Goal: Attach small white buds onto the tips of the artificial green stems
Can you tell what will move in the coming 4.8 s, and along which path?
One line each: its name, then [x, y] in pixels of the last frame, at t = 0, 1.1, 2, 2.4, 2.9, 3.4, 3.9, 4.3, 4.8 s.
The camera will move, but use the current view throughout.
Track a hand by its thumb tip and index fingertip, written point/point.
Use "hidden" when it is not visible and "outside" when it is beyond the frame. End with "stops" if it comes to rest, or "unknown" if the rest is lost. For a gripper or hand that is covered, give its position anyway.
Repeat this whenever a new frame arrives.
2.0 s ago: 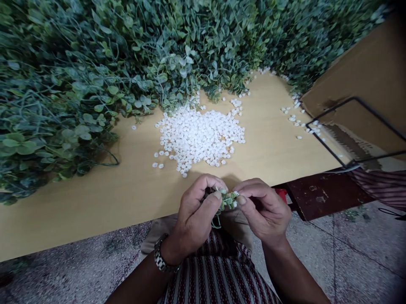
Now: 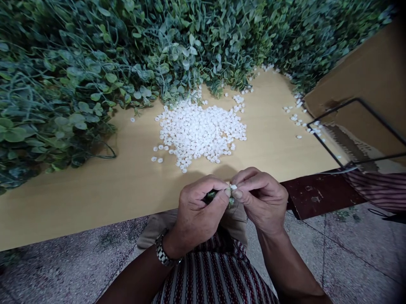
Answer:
green artificial leaf sprig: [221, 196] [222, 197] [220, 197] [220, 196] [218, 196] [221, 197] [230, 203] stops
left hand: [231, 191]/[236, 200] [228, 188]/[234, 196] [223, 189]/[231, 198] [223, 188]/[230, 198] [222, 188]/[230, 198] [223, 189]/[231, 201] [230, 192]/[236, 204] [231, 195]/[236, 207] [232, 196]/[236, 203]

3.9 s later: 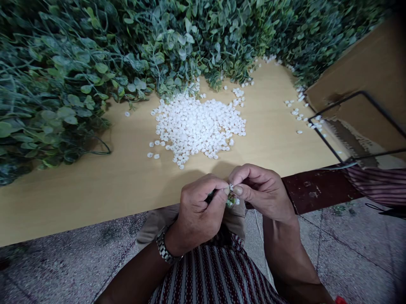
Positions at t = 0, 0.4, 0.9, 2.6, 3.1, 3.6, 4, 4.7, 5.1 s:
green artificial leaf sprig: hidden hidden hidden [60, 136] [75, 147] [78, 176] [88, 207] [93, 219] [190, 203]
left hand: [227, 189]/[234, 201] [229, 192]/[233, 204] [230, 193]/[233, 200] [196, 279]/[190, 288] [108, 179]/[115, 184] [101, 213]/[113, 210] [96, 244]/[108, 240] [101, 253]/[102, 259] [158, 224]/[166, 170]
right hand: [232, 190]/[236, 191] [231, 194]/[235, 192] [237, 191]/[236, 187] [233, 149]/[228, 149] unknown

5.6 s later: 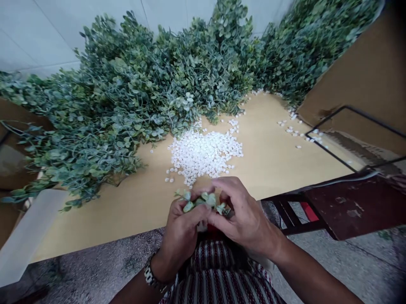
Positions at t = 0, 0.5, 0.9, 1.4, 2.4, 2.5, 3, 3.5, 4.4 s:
green artificial leaf sprig: [204, 203] [193, 195] [196, 196] [203, 203] [203, 205] [204, 205] [204, 207] stops
small white bud: hidden hidden [240, 177] [231, 203] [230, 205] [231, 204] [230, 206] [230, 206] [225, 205]
left hand: [212, 205]/[210, 201] [208, 192]/[206, 194] [214, 198]/[210, 198] [219, 203]/[221, 203] [221, 204]/[222, 208] [221, 205]/[222, 207] [223, 208]/[226, 210] [222, 207]/[224, 211] [217, 205]/[221, 208]
right hand: [207, 214]/[206, 190] [236, 166]/[231, 167] [240, 178]/[242, 179] [231, 202]/[231, 204] [230, 204]/[229, 205] [230, 204]/[230, 204] [229, 205]/[229, 207] [229, 206]/[229, 206] [224, 205]/[225, 206]

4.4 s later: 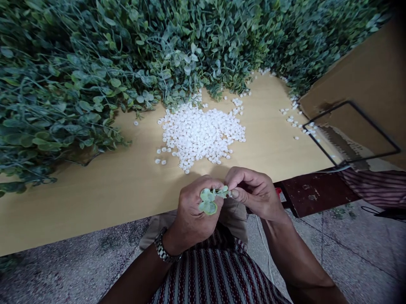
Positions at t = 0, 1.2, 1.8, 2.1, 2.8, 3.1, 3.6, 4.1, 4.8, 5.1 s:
green artificial leaf sprig: [211, 198] [213, 200] [210, 197] [211, 197] [207, 198] [209, 199] [214, 194] [209, 187] [211, 195] [215, 200]
small white bud: [230, 193] hidden [233, 193] [235, 196] [233, 196] [234, 199] [236, 192] [232, 189] [237, 199] [241, 204]
small white bud: hidden hidden hidden hidden hidden hidden hidden hidden [246, 186] [241, 192]
left hand: [221, 193]/[227, 197] [223, 194]/[227, 198] [220, 194]/[226, 195] [228, 195]/[230, 201] [226, 193]/[227, 197] [228, 198]/[229, 201] [227, 195]/[229, 190] [219, 183]/[223, 183] [227, 191]/[230, 195] [233, 196]/[239, 201]
right hand: [229, 194]/[230, 195] [228, 191]/[232, 194] [234, 192]/[234, 195] [236, 197]/[235, 198] [234, 197]/[235, 199] [234, 199]/[235, 201] [236, 192]/[237, 195] [231, 158]/[226, 160] [249, 183]/[247, 185] [242, 190]/[241, 192]

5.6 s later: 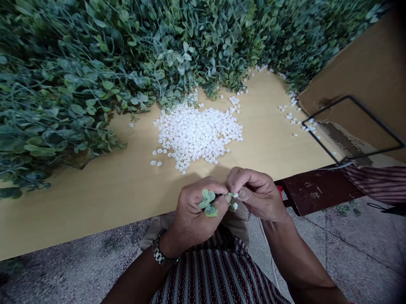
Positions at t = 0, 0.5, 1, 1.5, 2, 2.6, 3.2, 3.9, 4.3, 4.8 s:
green artificial leaf sprig: [212, 203] [213, 205] [216, 208] [214, 197] [207, 194] [209, 195] [212, 199] [212, 201] [214, 193] [229, 194]
left hand: [228, 196]/[233, 204] [230, 198]/[235, 205] [229, 200]/[234, 208] [226, 190]/[230, 194] [225, 188]/[227, 191] [219, 190]/[226, 195] [223, 191]/[230, 195] [227, 193]/[231, 198] [226, 199]/[225, 181] [233, 193]/[229, 205]
right hand: [237, 195]/[235, 196] [239, 196]/[237, 196] [237, 197]/[234, 197] [231, 188]/[229, 184] [232, 190]/[229, 190] [234, 190]/[236, 189] [236, 193]/[239, 194] [233, 193]/[234, 194] [235, 186]/[235, 187] [238, 192]/[233, 189]

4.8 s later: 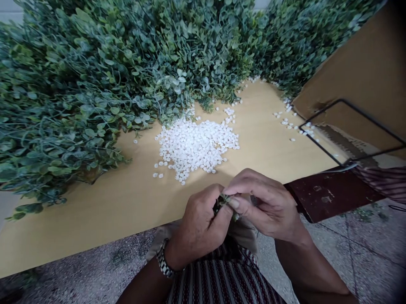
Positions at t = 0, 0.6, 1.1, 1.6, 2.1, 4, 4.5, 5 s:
green artificial leaf sprig: hidden hidden hidden hidden hidden hidden [19, 172] [36, 162]
left hand: [230, 202]/[226, 213] [223, 195]/[229, 201] [222, 197]/[229, 200] [228, 201]/[234, 203] [228, 202]/[236, 209] unknown
right hand: [233, 201]/[226, 199] [235, 169]/[229, 173] [233, 162]/[231, 165] [239, 197]/[238, 197] [240, 201]/[240, 201] [222, 179]/[220, 179] unknown

